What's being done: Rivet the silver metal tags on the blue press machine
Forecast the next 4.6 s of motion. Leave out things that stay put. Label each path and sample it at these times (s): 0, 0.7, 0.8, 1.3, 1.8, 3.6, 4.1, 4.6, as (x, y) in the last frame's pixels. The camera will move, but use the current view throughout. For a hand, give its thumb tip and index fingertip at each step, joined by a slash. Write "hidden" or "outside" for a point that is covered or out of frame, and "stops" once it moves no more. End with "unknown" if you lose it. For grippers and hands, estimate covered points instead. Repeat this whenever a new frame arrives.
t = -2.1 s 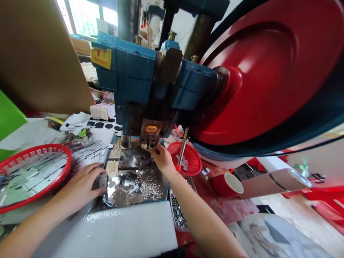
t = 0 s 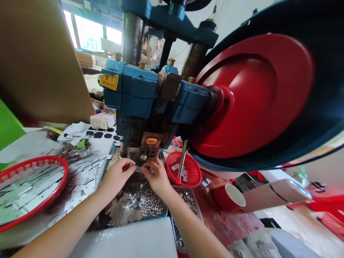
silver rectangular metal tag: (139, 169) (142, 164) (142, 164) (142, 164) (142, 164) (142, 164) (167, 161) hidden
left hand: (134, 167)/(134, 166) (136, 161)/(135, 156) (128, 162)/(127, 157) (120, 192)/(122, 188) (119, 182)/(123, 178) (96, 190)/(96, 186) unknown
right hand: (143, 167)/(142, 167) (155, 168)/(151, 168) (153, 176)/(150, 175) (150, 179)/(149, 181) (143, 165)/(141, 164) (182, 171)/(168, 165) (173, 163)/(172, 165) (142, 186)/(140, 189)

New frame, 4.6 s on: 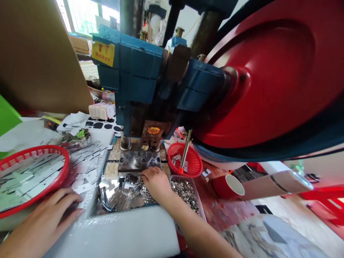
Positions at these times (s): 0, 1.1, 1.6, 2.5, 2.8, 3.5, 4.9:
silver rectangular metal tag: hidden (109, 185) (115, 181) (114, 178) (115, 179) (110, 177) (109, 178)
left hand: (81, 208)/(81, 201) (107, 187)/(110, 173) (121, 182)/(120, 178) (113, 182)/(112, 174) (113, 182)/(112, 176) (108, 180)/(106, 175) (108, 180)/(106, 175)
right hand: (143, 175)/(142, 177) (143, 178)/(141, 179) (142, 178)/(138, 178) (143, 176)/(139, 176) (143, 175)/(140, 176) (142, 178)/(137, 179) (148, 180)/(138, 177)

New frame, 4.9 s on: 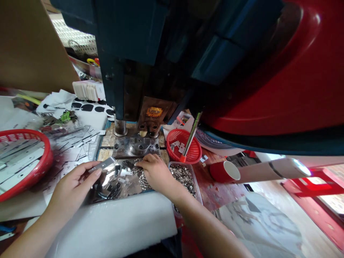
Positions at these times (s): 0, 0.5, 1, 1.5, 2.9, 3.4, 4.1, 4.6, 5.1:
silver rectangular metal tag: (102, 166) (103, 166) (113, 166) (131, 158) (132, 135) (142, 139) stops
small silver metal clip: hidden hidden hidden hidden hidden (126, 168) (137, 138) stops
left hand: (101, 169)/(98, 163) (101, 169)/(99, 163) (109, 169)/(107, 164) (124, 160)/(123, 154) (128, 139)/(130, 136) (125, 170)/(123, 171) (136, 135)/(136, 137) (135, 136)/(137, 135) (137, 136)/(139, 136)
right hand: (146, 167)/(135, 165) (145, 174)/(136, 175) (153, 156)/(150, 154) (153, 153)/(151, 154) (140, 146)/(137, 141) (145, 149)/(143, 138) (150, 144)/(140, 139) (145, 145)/(138, 142) (146, 144)/(139, 141)

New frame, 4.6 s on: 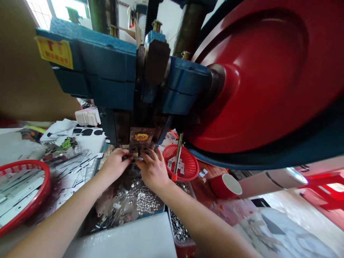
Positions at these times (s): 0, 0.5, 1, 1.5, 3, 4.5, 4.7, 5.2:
silver rectangular metal tag: hidden hidden hidden hidden hidden (84, 194) (97, 188) (127, 171)
left hand: (131, 157)/(133, 156) (133, 157)/(134, 156) (126, 154)/(127, 153) (125, 170)/(128, 166) (88, 197)/(88, 190) (87, 193)/(85, 184) (97, 197)/(96, 182) (124, 174)/(125, 166)
right hand: (140, 165)/(134, 163) (141, 164)/(134, 162) (169, 167)/(163, 163) (185, 176)/(171, 171) (148, 182)/(145, 186) (141, 185)/(143, 187) (142, 184)/(142, 187) (150, 167)/(146, 166)

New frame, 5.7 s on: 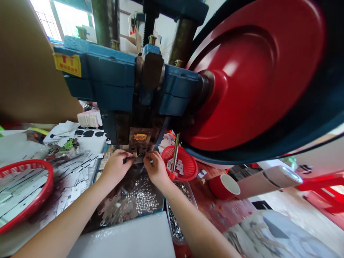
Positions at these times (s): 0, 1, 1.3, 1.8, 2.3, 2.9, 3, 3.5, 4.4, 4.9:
small silver metal clip: hidden hidden hidden (122, 182) (132, 159) (132, 158) (131, 160) (131, 160) hidden hidden
left hand: (133, 158)/(133, 157) (116, 175)/(119, 174) (122, 189)/(124, 188) (122, 179)/(125, 177) (130, 158)/(131, 158) (129, 157)/(129, 153) (124, 157)/(124, 153) (93, 184)/(95, 181) (82, 200)/(81, 189) (74, 198)/(81, 182)
right hand: (146, 158)/(144, 160) (135, 168)/(133, 163) (141, 172)/(137, 168) (145, 173)/(140, 171) (145, 163)/(135, 159) (145, 163)/(138, 160) (156, 162)/(150, 159) (168, 165)/(160, 162) (146, 179)/(143, 181) (139, 163)/(136, 166)

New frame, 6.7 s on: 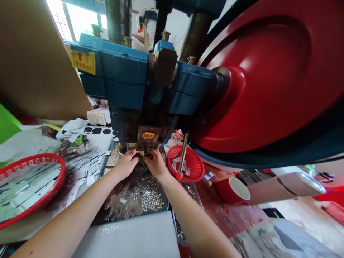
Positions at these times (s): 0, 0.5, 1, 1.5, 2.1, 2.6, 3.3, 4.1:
small silver metal clip: hidden hidden hidden hidden (121, 170) (137, 157) stops
left hand: (138, 156)/(142, 153) (128, 167)/(129, 167) (131, 185)/(133, 183) (124, 179)/(128, 172) (122, 169)/(122, 166) (134, 155)/(135, 156) (137, 155)/(138, 154) (122, 159)/(123, 157)
right hand: (144, 157)/(142, 153) (150, 159)/(147, 157) (158, 168)/(154, 168) (153, 174)/(150, 172) (144, 158)/(142, 159) (144, 162)/(142, 157) (145, 164)/(140, 159) (183, 171)/(171, 167)

